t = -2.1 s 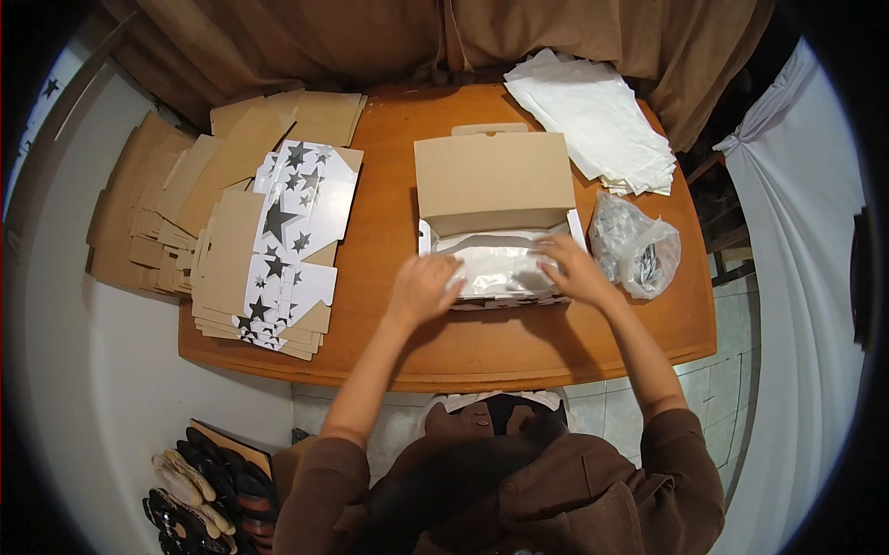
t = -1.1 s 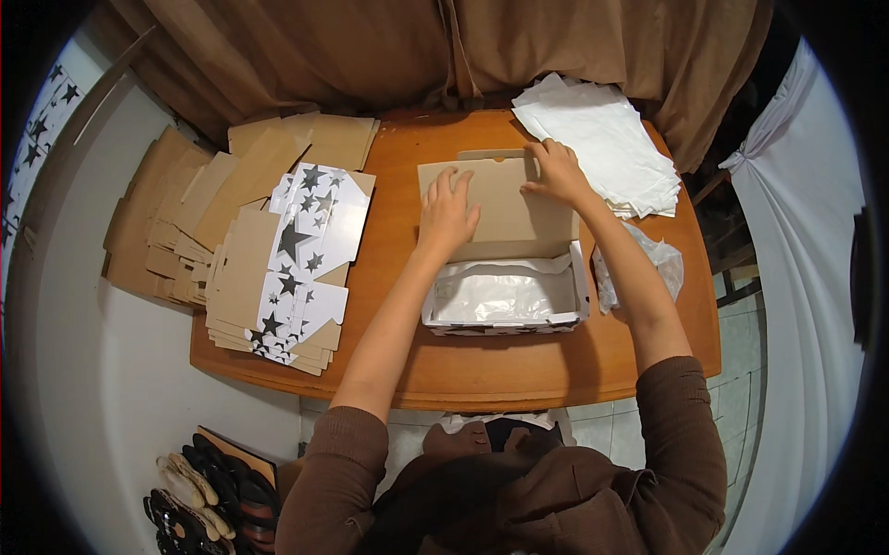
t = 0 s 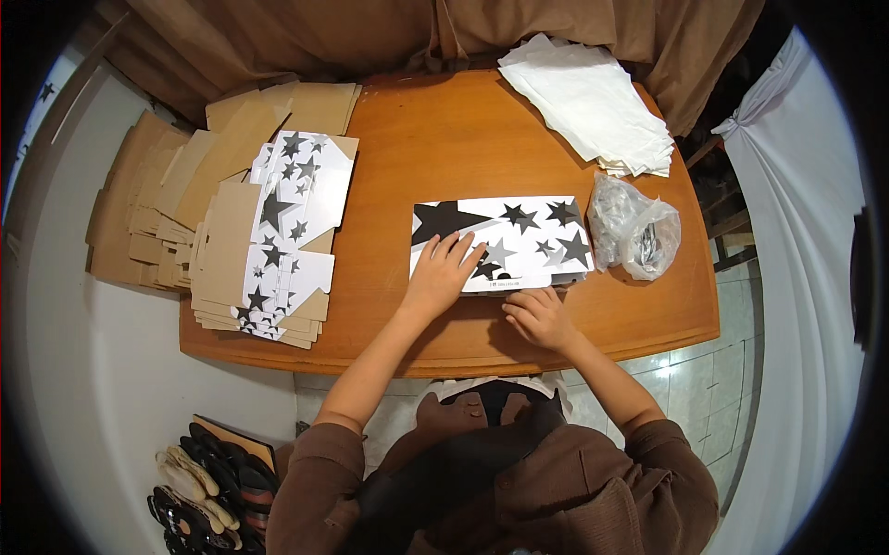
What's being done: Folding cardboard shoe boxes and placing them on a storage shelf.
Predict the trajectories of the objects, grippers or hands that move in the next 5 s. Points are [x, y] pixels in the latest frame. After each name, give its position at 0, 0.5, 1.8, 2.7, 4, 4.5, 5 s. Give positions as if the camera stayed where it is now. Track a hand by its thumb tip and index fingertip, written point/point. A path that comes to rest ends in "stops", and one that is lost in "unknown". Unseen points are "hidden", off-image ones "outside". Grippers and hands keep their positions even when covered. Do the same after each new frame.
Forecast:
left hand: [461, 266]/[480, 244] [465, 264]/[485, 244] [474, 298]/[479, 284] [473, 297]/[475, 288] [496, 303]/[498, 294] stops
right hand: [512, 315]/[510, 306] [530, 276]/[516, 246] [536, 297]/[533, 278] [539, 291]/[535, 282] [521, 308]/[515, 297] [520, 307]/[514, 292] [523, 300]/[518, 288]

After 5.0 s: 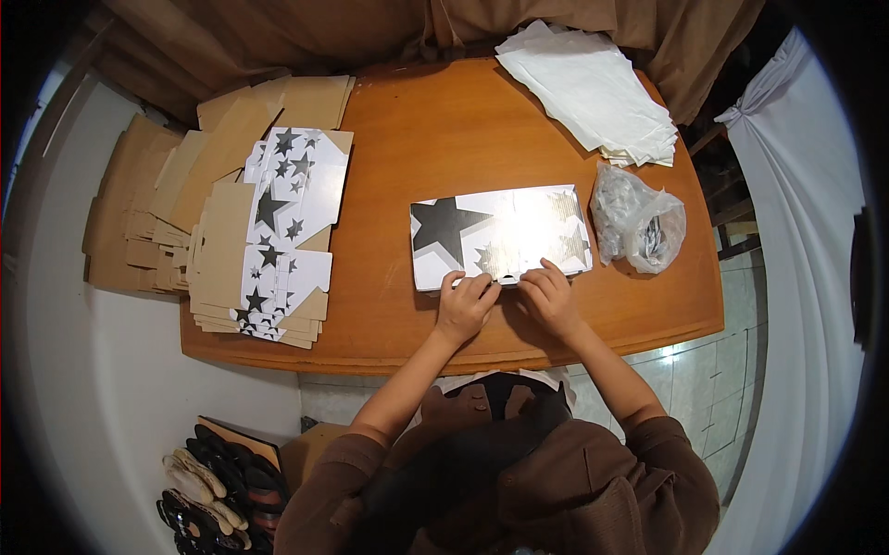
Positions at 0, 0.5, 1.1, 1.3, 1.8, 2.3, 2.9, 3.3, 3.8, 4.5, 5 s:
white shoe box with black stars: [500, 236] [499, 238] [502, 229] [507, 227] [508, 226] [513, 256] [492, 345] [385, 541] outside hidden hidden
left hand: [493, 295]/[496, 285] [523, 282]/[516, 249] [499, 271]/[499, 243] [476, 254]/[481, 234] [486, 324]/[466, 262] [510, 344]/[474, 307] [499, 394]/[515, 392] [447, 528]/[446, 550] outside unknown
right hand: [525, 295]/[519, 284] [539, 207]/[538, 189] [553, 215]/[556, 199] [556, 234]/[563, 218] [553, 264]/[557, 236] [566, 258]/[555, 234] [542, 392]/[517, 371] [444, 517]/[417, 546] outside unknown

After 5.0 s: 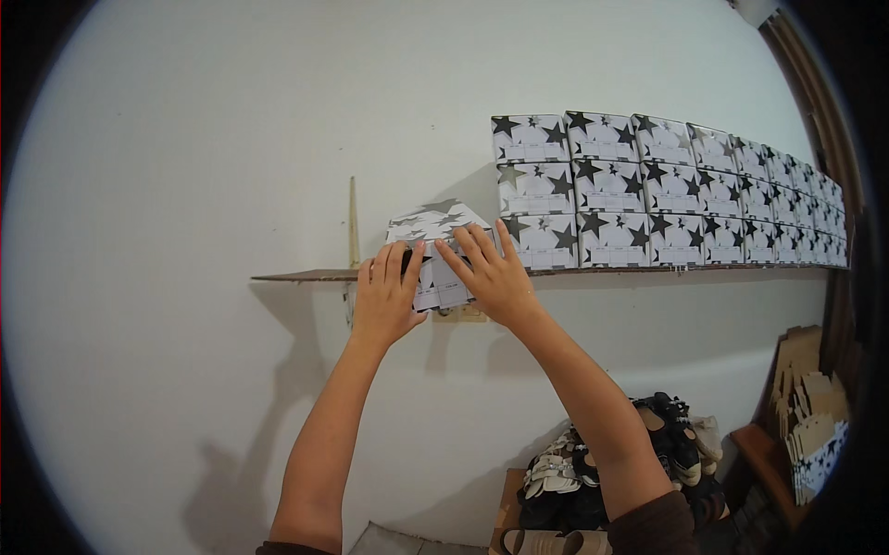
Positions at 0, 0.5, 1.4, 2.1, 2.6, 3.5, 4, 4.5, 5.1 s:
white shoe box with black stars: [436, 257] [456, 251] [460, 248] [460, 248] hidden hidden hidden hidden hidden
left hand: [419, 307]/[420, 244] [437, 285]/[431, 229] [474, 311]/[467, 285] [679, 518]/[695, 499] unknown
right hand: [469, 279]/[440, 239] [480, 284]/[453, 224] [498, 306]/[494, 277] [682, 520]/[697, 503] unknown

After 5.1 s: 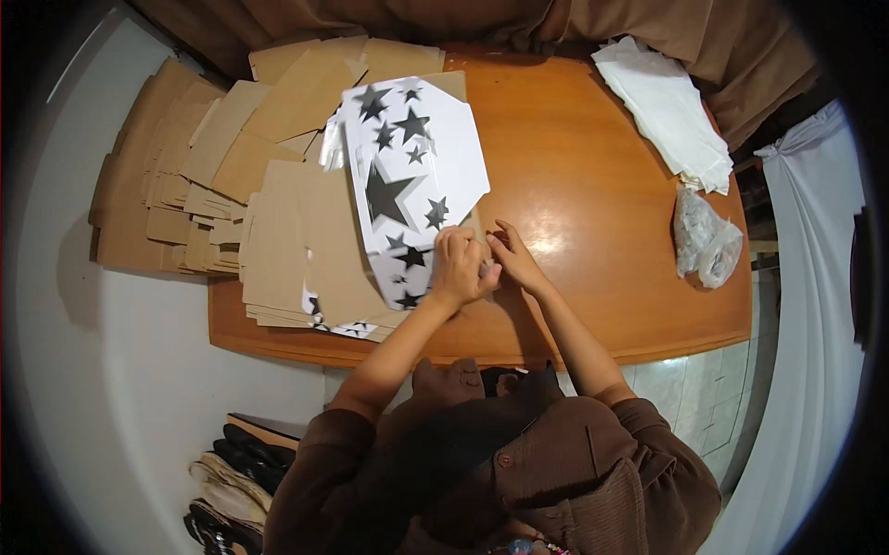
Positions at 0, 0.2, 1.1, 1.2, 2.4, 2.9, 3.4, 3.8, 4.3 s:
white shoe box with black stars: [403, 201] [464, 226] [641, 204] [648, 213] [604, 210] [604, 210] [606, 216] [608, 221] [620, 222]
left hand: [501, 269]/[475, 254] [566, 288]/[544, 271] [616, 239]/[605, 218] [600, 258]/[593, 224] [586, 212]/[562, 164] [556, 161]/[556, 113] [568, 226]/[577, 182] [570, 249]/[581, 210] [625, 292]/[606, 280]
right hand: [488, 236]/[493, 224] [531, 247]/[533, 232] [673, 188]/[672, 185] [671, 187]/[671, 185] [616, 227]/[623, 181] [611, 250]/[617, 204] [603, 221]/[611, 186] [602, 219]/[610, 182] [598, 219]/[615, 180]

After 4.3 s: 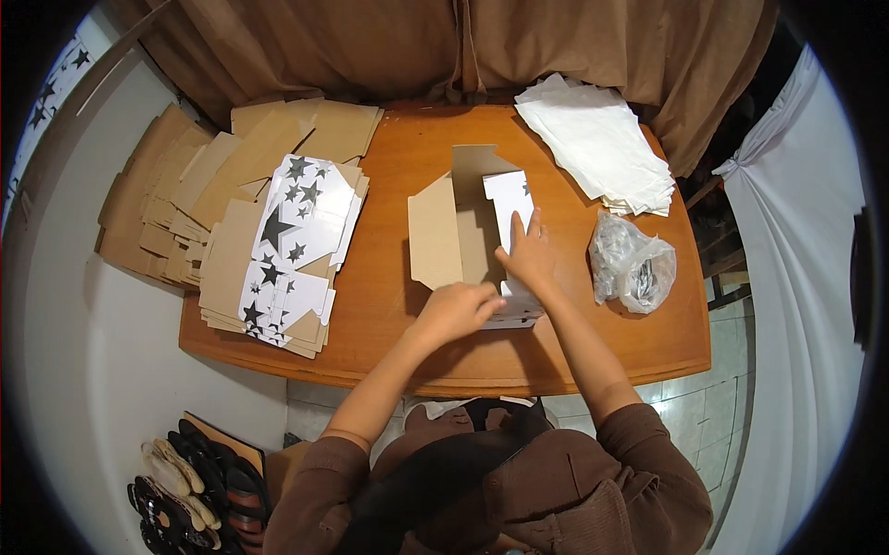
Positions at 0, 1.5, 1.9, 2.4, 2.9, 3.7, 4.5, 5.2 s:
white shoe box with black stars: [489, 243] [489, 246] [493, 248] [493, 247] [492, 249] [467, 265] stops
left hand: [503, 313]/[487, 303] [463, 209]/[465, 183] [475, 182]/[492, 172] [470, 211]/[476, 210] [472, 216]/[477, 213] [383, 292]/[402, 274] [414, 282]/[401, 283] [438, 301]/[440, 267]
right hand: [499, 250]/[516, 210] [492, 233]/[514, 212] [493, 229]/[511, 201] [494, 230]/[513, 200] [490, 233]/[510, 201] [478, 260]/[462, 244] [516, 297]/[522, 269] [483, 300]/[484, 270]

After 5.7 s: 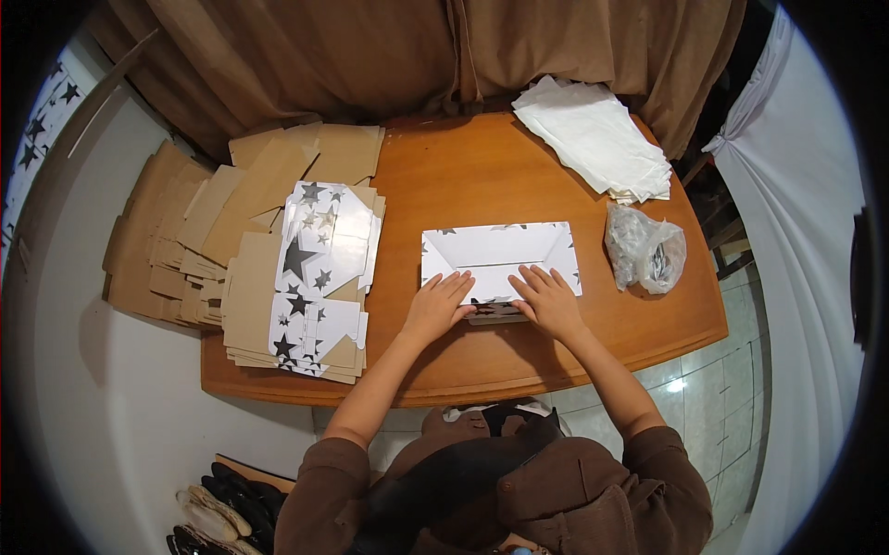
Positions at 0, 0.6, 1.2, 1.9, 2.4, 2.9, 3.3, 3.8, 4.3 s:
white shoe box with black stars: [499, 268] [502, 265] [490, 229] [489, 257] [520, 236] [557, 250] [542, 267] [532, 275] [538, 278]
left hand: [472, 309]/[472, 279] [437, 232]/[437, 240] [424, 271]/[409, 252] [513, 319]/[507, 286] [568, 285]/[523, 233] [528, 296]/[538, 264] [462, 263]/[426, 248] [465, 305]/[465, 303] [473, 319]/[469, 316]
right hand: [515, 304]/[513, 277] [566, 232]/[567, 235] [557, 260]/[569, 235] [526, 218]/[532, 194] [557, 227]/[558, 213] [577, 196]/[574, 182] [547, 187]/[552, 182] [509, 309]/[486, 309] [498, 299]/[483, 296]

